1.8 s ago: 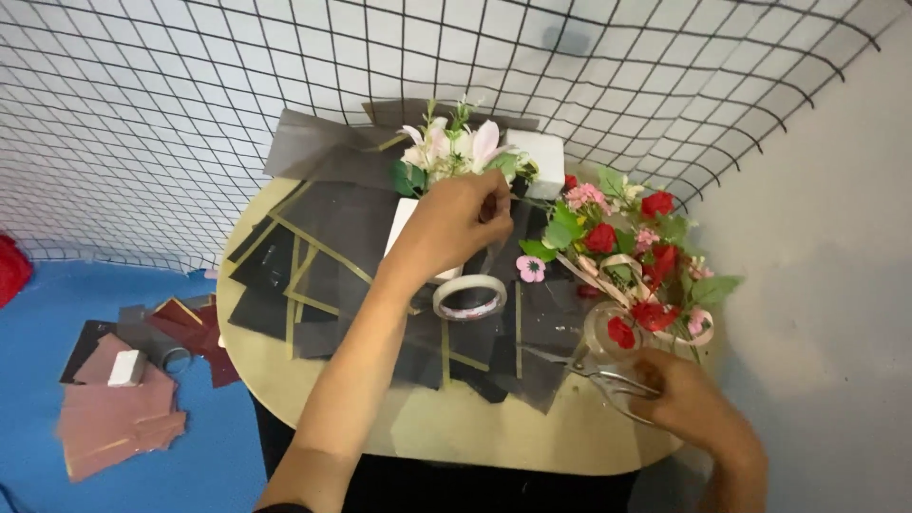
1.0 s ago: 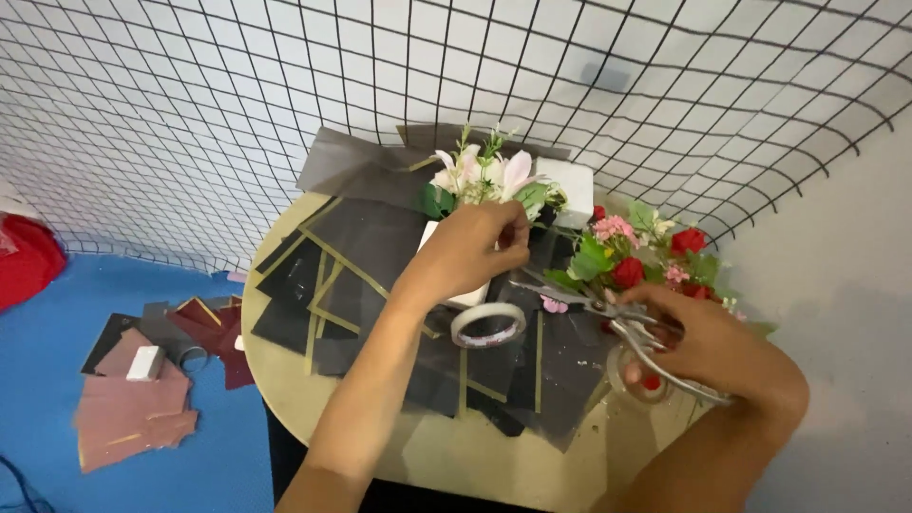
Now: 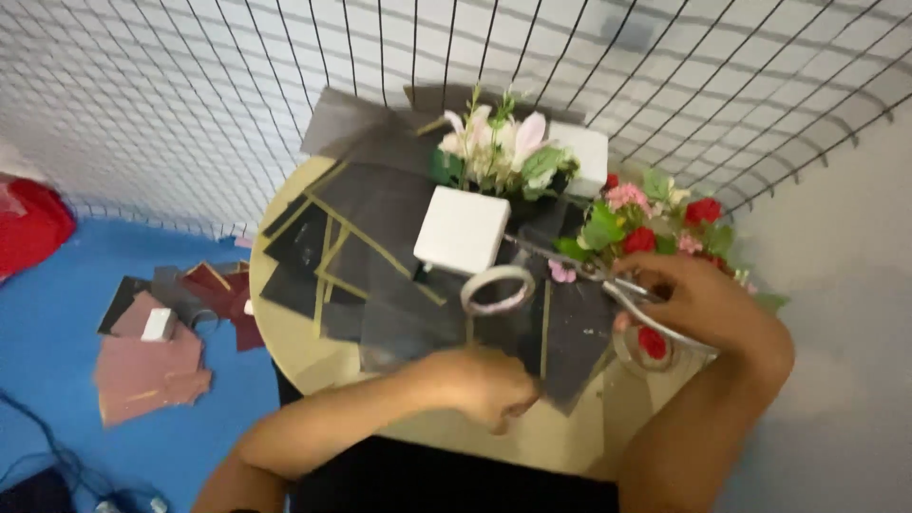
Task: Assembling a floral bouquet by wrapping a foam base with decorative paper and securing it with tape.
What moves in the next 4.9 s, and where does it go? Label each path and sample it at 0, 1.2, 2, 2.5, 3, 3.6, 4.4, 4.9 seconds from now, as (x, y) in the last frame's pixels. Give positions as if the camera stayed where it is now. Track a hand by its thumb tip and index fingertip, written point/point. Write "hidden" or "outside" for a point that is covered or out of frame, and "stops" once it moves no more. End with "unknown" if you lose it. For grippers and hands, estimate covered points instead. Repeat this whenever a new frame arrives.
silver scissors: (601, 278) (607, 278) (618, 274) (677, 281) (642, 281) (637, 277) (646, 273) (671, 245)
roll of clear tape with white core: (497, 291) (498, 296) (509, 293) (542, 261) (547, 292) (542, 287) (540, 297) (552, 278)
left hand: (496, 423)/(505, 413) (466, 422)/(482, 442) (546, 251)/(553, 251) (565, 170)/(586, 188) (581, 195)/(599, 223) (588, 202)/(607, 231) (575, 248)/(609, 159) (577, 219)/(583, 137)
right hand: (627, 301)/(606, 287) (631, 314)/(616, 281) (640, 310)/(620, 282) (670, 342)/(669, 276) (663, 322)/(635, 276) (658, 327)/(635, 284) (648, 329)/(645, 278) (650, 306)/(661, 235)

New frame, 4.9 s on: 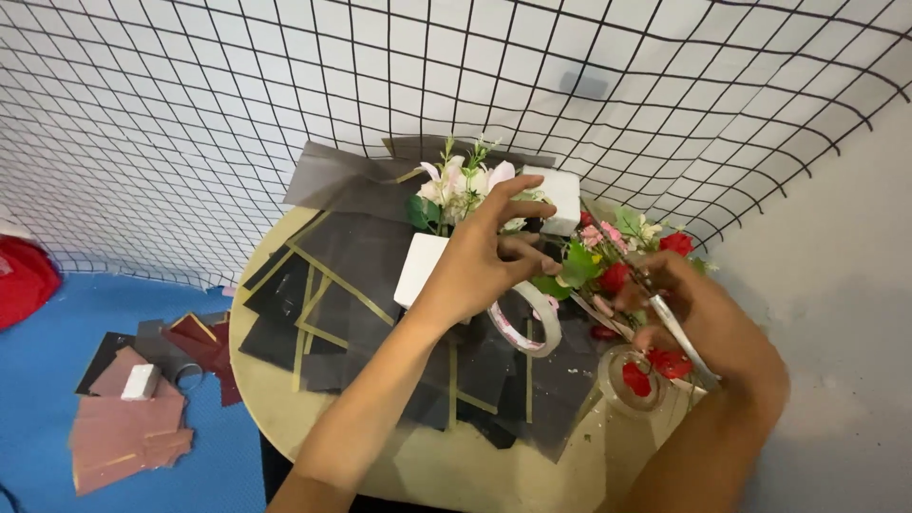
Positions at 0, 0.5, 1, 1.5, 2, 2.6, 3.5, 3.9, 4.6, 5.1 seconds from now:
silver scissors: (640, 279) (677, 262) (558, 272) (544, 295) (529, 280) (616, 311) (579, 332) (586, 333) (591, 326) (567, 329)
roll of clear tape with white core: (523, 318) (518, 316) (519, 304) (511, 300) (499, 321) (495, 312) (496, 327) (493, 325) (492, 325) (485, 329)
left hand: (543, 259)/(542, 183) (543, 259)/(539, 174) (523, 248)/(522, 174) (532, 247)/(533, 176) (547, 250)/(548, 165) (520, 211)/(528, 175) (555, 257)/(571, 221) (546, 337)/(591, 220) (517, 303)/(586, 206) (531, 275)/(569, 185)
right hand: (625, 340)/(630, 270) (590, 321)/(640, 251) (492, 301)/(538, 270) (489, 316)/(538, 276) (486, 302)/(519, 282) (634, 384)/(591, 306) (588, 382)/(558, 327) (588, 380)/(567, 329) (593, 385)/(577, 319) (574, 395)/(557, 325)

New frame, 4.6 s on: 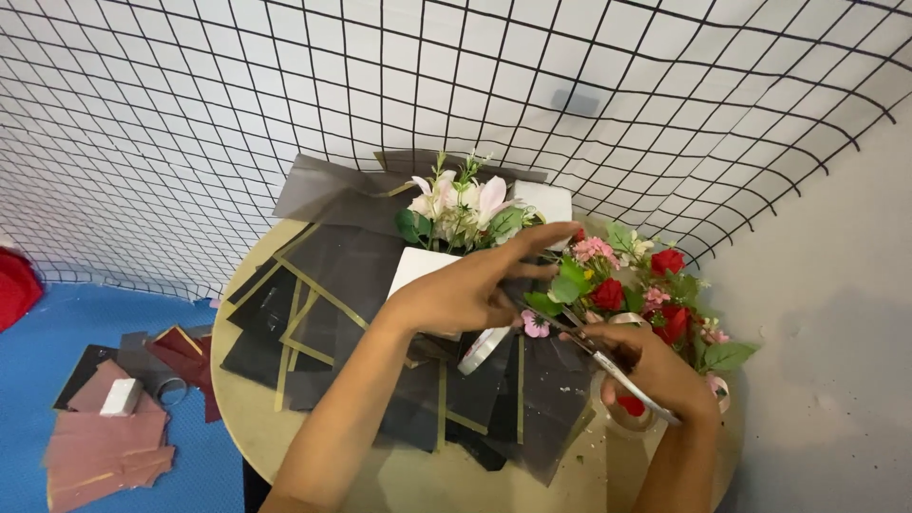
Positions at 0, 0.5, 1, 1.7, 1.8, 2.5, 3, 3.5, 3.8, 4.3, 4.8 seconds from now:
silver scissors: (587, 345) (559, 350) (560, 346) (555, 343) (551, 343) (561, 339) (589, 316) (569, 332) (559, 327) (566, 336) (574, 318)
roll of clear tape with white core: (484, 346) (478, 351) (486, 347) (486, 347) (486, 347) (489, 347) (494, 329) (498, 328) (503, 330) (498, 342) (500, 337)
left hand: (510, 323)/(581, 224) (525, 295)/(564, 204) (546, 298)/(572, 208) (509, 259)/(573, 215) (469, 229)/(560, 200) (514, 344)/(549, 245) (522, 298)/(539, 223) (544, 267)/(544, 231) (547, 268)/(545, 236) (531, 321)/(543, 223) (503, 331)/(528, 222)
right hand: (589, 406)/(572, 338) (570, 417)/(552, 343) (563, 404)/(554, 338) (566, 400)/(555, 333) (569, 397)/(558, 334) (565, 389)/(560, 331) (582, 365)/(582, 315) (560, 386)/(567, 325) (553, 385)/(560, 326) (558, 378)/(561, 328) (565, 355)/(575, 318)

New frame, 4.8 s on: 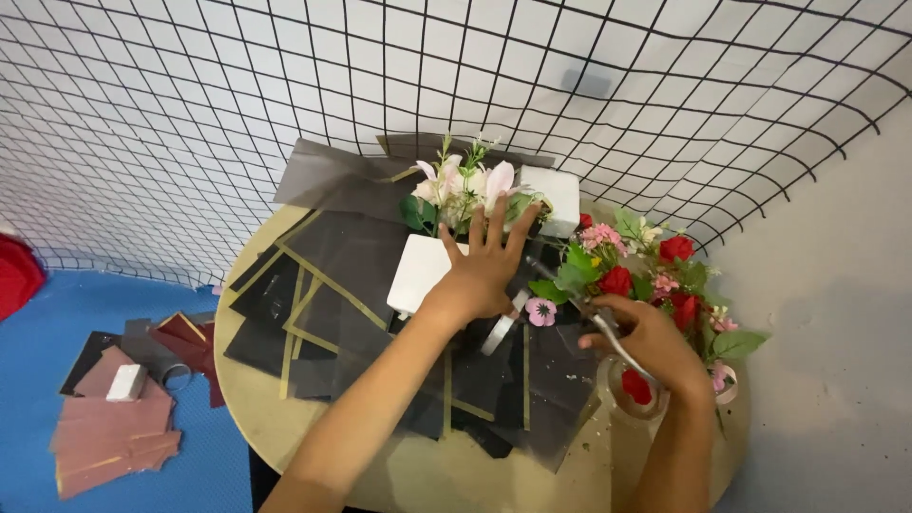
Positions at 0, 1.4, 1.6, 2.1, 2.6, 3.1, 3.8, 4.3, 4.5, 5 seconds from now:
silver scissors: (586, 306) (548, 340) stops
roll of clear tape with white core: (503, 323) (529, 366) stops
left hand: (506, 317)/(533, 207) (471, 190)/(545, 179) (498, 202)/(561, 188) (566, 243)/(562, 171) (570, 221)/(565, 225) (554, 219)/(525, 222) (559, 221)/(544, 223) (560, 207)/(592, 219) (548, 199)/(597, 249) (561, 211)/(601, 252)
right hand: (569, 343)/(580, 305) (571, 319)/(560, 311) (558, 302)/(543, 301) (545, 319)/(544, 331) (474, 324)/(478, 336) (483, 314)/(488, 325) (486, 318)/(511, 332) (576, 275)/(591, 297) (646, 256)/(640, 265) (591, 266)/(593, 264)

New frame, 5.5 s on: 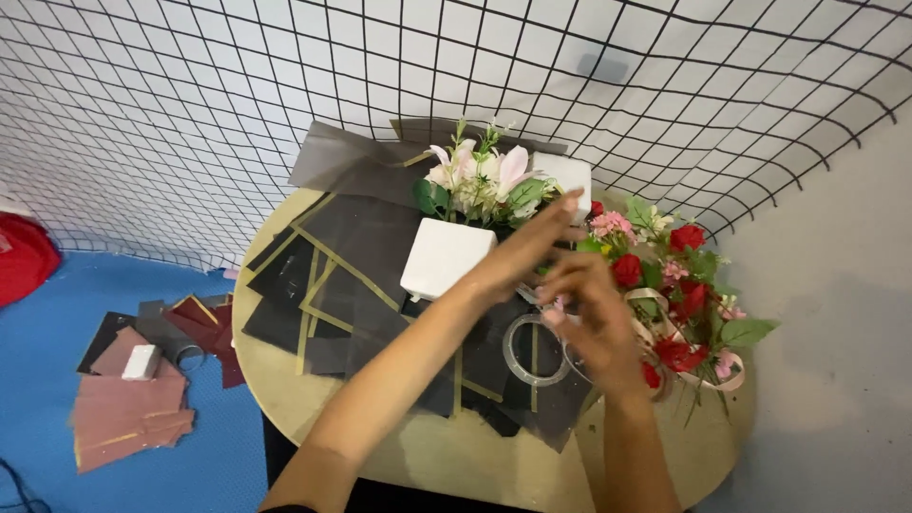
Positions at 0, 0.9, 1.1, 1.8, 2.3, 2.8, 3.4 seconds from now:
left hand: (576, 196)/(584, 192) (575, 206)/(554, 191) (574, 194)/(575, 186) (581, 192)/(615, 194) (585, 209)/(591, 203) (591, 209)/(580, 185) (558, 185)/(559, 149)
right hand: (537, 312)/(535, 305) (511, 291)/(548, 302) (580, 267)/(597, 282) (614, 256)/(613, 265) (542, 293)/(542, 294) (534, 291)/(555, 295) (612, 262)/(612, 258)

